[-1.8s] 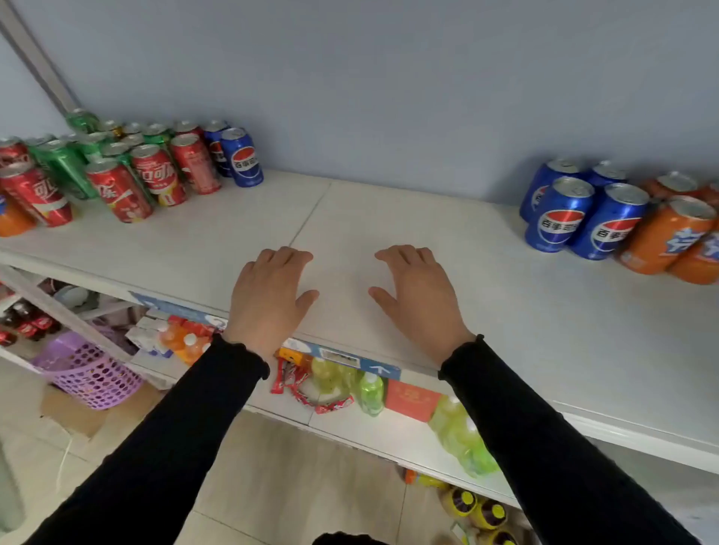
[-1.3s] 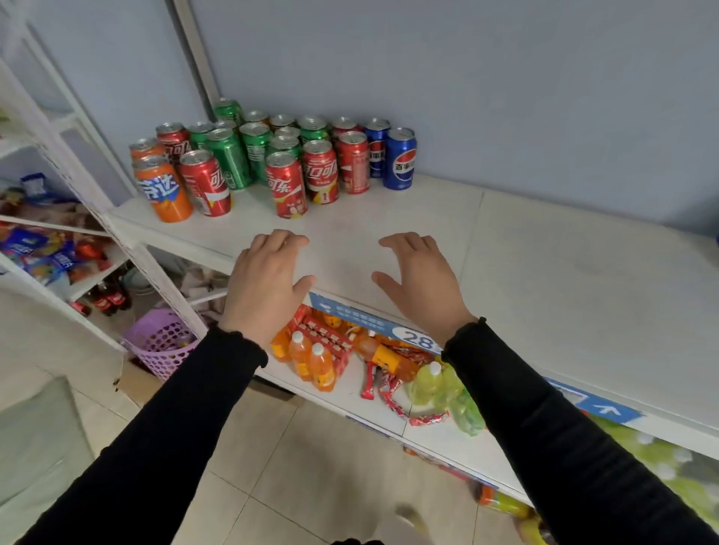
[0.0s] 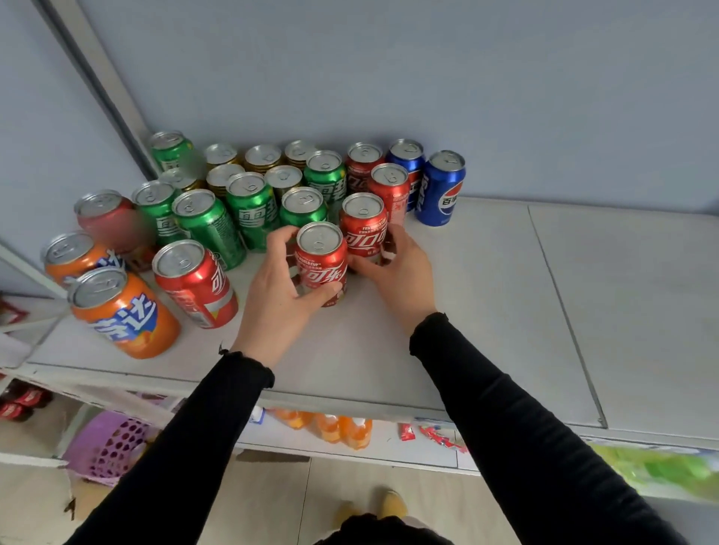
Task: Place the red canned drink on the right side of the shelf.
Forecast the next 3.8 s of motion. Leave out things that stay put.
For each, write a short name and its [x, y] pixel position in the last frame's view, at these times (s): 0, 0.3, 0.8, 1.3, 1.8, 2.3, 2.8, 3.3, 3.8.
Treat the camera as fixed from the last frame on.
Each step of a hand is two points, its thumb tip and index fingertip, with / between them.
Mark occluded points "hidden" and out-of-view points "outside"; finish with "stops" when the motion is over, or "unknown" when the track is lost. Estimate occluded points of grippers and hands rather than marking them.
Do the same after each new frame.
red Coca-Cola can: [321, 261] [414, 261] [663, 233] outside outside stops
red Coca-Cola can: [364, 226] [467, 235] outside outside stops
red Coca-Cola can: [389, 191] [389, 191] [389, 191] [389, 191] [389, 191] [389, 191] [389, 191] [387, 200] [436, 236]
red Coca-Cola can: [363, 164] [363, 164] [363, 164] [363, 164] [363, 164] [363, 164] [363, 164] [365, 177] [386, 219]
left hand: [339, 285]/[305, 234] [430, 289]/[413, 226] [693, 258]/[674, 198] outside outside/[713, 177] [555, 264]/[541, 231] [385, 234]/[383, 185] [364, 188]/[363, 152] [392, 235]/[373, 190]
right hand: [347, 252]/[378, 219] [446, 262]/[476, 237] [707, 254]/outside outside outside [607, 272]/[605, 241] [415, 242]/[432, 206] [366, 222]/[399, 192] [426, 262]/[441, 224]

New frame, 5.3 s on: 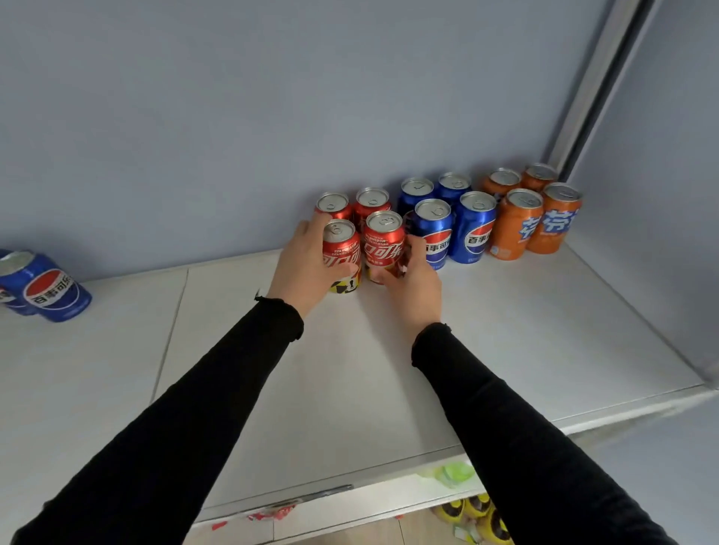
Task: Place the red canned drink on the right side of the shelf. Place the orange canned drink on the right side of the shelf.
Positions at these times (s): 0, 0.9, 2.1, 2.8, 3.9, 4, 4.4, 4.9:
orange Fanta can: outside outside outside outside outside [106, 507] [352, 358] [518, 279]
orange Fanta can: outside outside outside outside outside outside [448, 391] [593, 287]
left hand: [353, 270]/[335, 220] [185, 378]/[173, 342] outside outside outside outside/[83, 452] [364, 392]/[354, 310] [539, 299]/[528, 238]
right hand: [371, 268]/[401, 236] [245, 345]/[252, 316] outside outside outside outside [408, 412]/[461, 389] [558, 307]/[603, 286]

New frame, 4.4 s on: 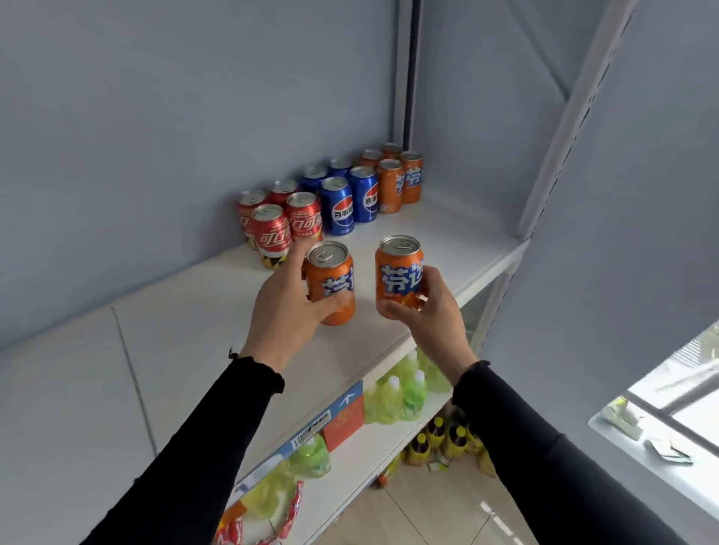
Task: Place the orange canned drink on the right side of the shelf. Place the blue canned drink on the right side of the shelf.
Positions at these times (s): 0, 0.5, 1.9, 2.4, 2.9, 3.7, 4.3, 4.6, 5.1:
orange Fanta can: [330, 282] [408, 209] [411, 198] stops
orange Fanta can: [400, 275] [448, 204] [436, 188] stops
blue Pepsi can: outside outside outside outside outside outside outside [186, 298] [358, 235]
blue Pepsi can: outside outside outside outside outside outside [73, 308] [266, 268] [395, 215]
left hand: [350, 296]/[322, 244] [424, 217]/[404, 181] [388, 255]/[371, 235] [177, 512]/[127, 480] outside outside [19, 354]/outside [206, 313]/[186, 261] [371, 244]/[353, 210]
right hand: [381, 303]/[406, 275] [435, 223]/[453, 203] [427, 234]/[418, 212] [263, 417]/[234, 376] [31, 524]/[1, 465] outside [62, 348]/[96, 311] [253, 296]/[278, 268] [379, 236]/[397, 211]

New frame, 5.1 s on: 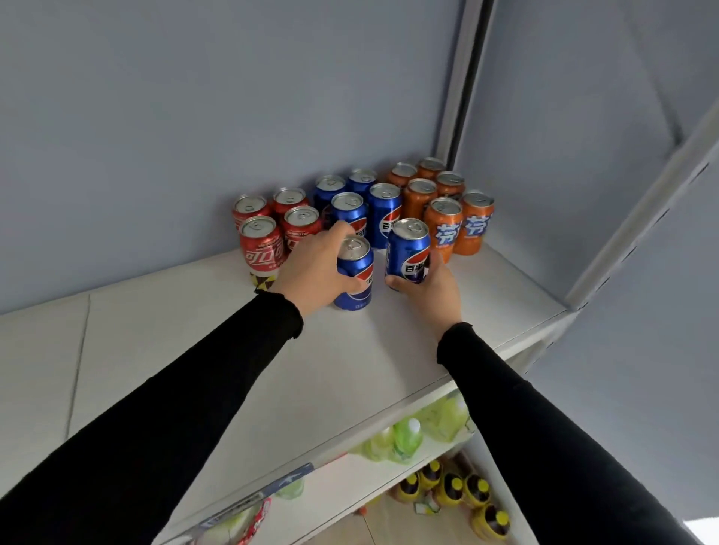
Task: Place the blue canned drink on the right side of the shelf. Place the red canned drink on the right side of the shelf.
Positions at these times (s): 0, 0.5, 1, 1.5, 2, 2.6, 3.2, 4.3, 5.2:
blue Pepsi can: [354, 273] [369, 252] [372, 246] stops
blue Pepsi can: [408, 253] [408, 241] stops
red Coca-Cola can: outside outside outside outside outside outside outside outside [277, 280]
red Coca-Cola can: outside outside outside outside outside outside outside [45, 479] [329, 264]
left hand: [369, 286]/[356, 240] [368, 266]/[365, 215] [373, 259]/[367, 208] [233, 351]/[222, 319] outside outside outside outside [294, 299]/[262, 243]
right hand: [386, 273]/[416, 244] [398, 269]/[422, 246] [398, 265]/[423, 250] [293, 328]/[304, 300] outside outside outside [17, 542]/[80, 460] [307, 288]/[340, 260]

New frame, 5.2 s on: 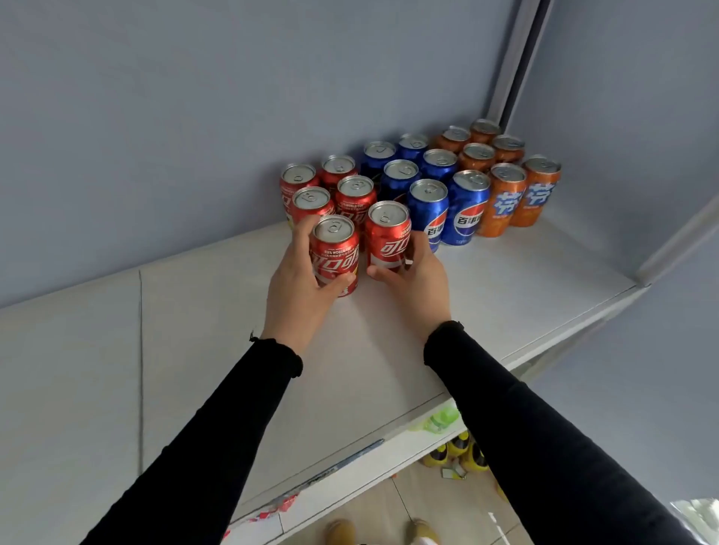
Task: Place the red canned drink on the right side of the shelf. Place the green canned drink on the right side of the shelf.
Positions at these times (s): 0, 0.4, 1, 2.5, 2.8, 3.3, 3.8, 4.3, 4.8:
green Sprite can: hidden hidden hidden outside outside outside [192, 245] [216, 229] [215, 225]
green Sprite can: hidden hidden hidden outside outside [17, 290] [253, 225] [260, 214] [261, 212]
left hand: [354, 275]/[322, 215] [354, 279]/[317, 220] [322, 315]/[280, 268] outside outside outside [202, 265]/[161, 218] [227, 249]/[192, 201] [73, 338]/[55, 305]
right hand: [366, 264]/[397, 234] [382, 267]/[402, 241] [388, 281]/[390, 268] outside outside outside/[26, 283] [234, 252]/[257, 226] [246, 245]/[271, 206] [135, 318]/[141, 275]

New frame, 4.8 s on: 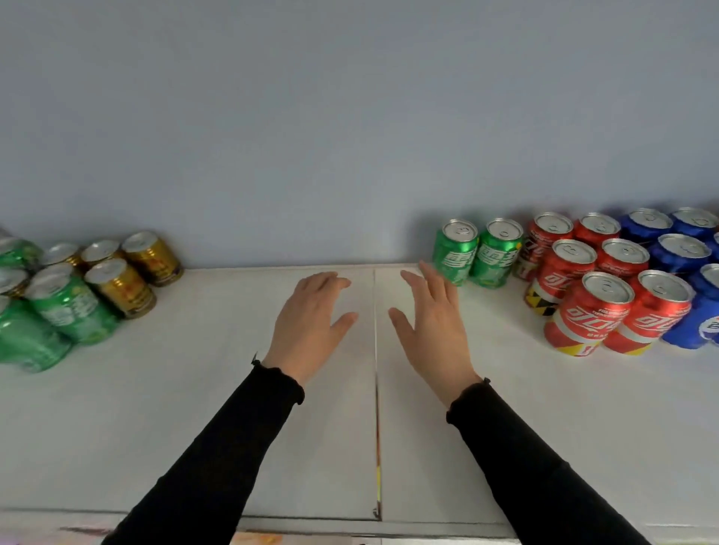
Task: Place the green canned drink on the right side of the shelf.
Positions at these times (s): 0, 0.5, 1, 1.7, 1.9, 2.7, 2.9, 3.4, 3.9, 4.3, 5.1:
green Sprite can: [25, 335] [25, 335] [26, 331] [11, 353] [29, 352] [440, 304] [459, 292] [464, 284] [464, 282] [464, 282] hidden
green Sprite can: [71, 307] [71, 307] [73, 306] [77, 318] [111, 319] [503, 298] [510, 290] [511, 278] [513, 279] [513, 279] hidden
left hand: [353, 310]/[346, 280] [92, 369]/[87, 337] outside outside [11, 374]/outside [454, 324]/[448, 272] [475, 310]/[468, 260] [479, 297]/[469, 250] [389, 326]/[382, 285] [98, 406]/[100, 363] outside
right hand: [396, 311]/[408, 277] [142, 347]/[154, 310] [67, 344]/[101, 303] [54, 347]/[100, 308] [86, 347]/[127, 317] [486, 322]/[514, 295] [494, 317]/[521, 289] [495, 308]/[535, 271] [455, 342]/[485, 298] [168, 396]/[187, 349] outside/[23, 310]

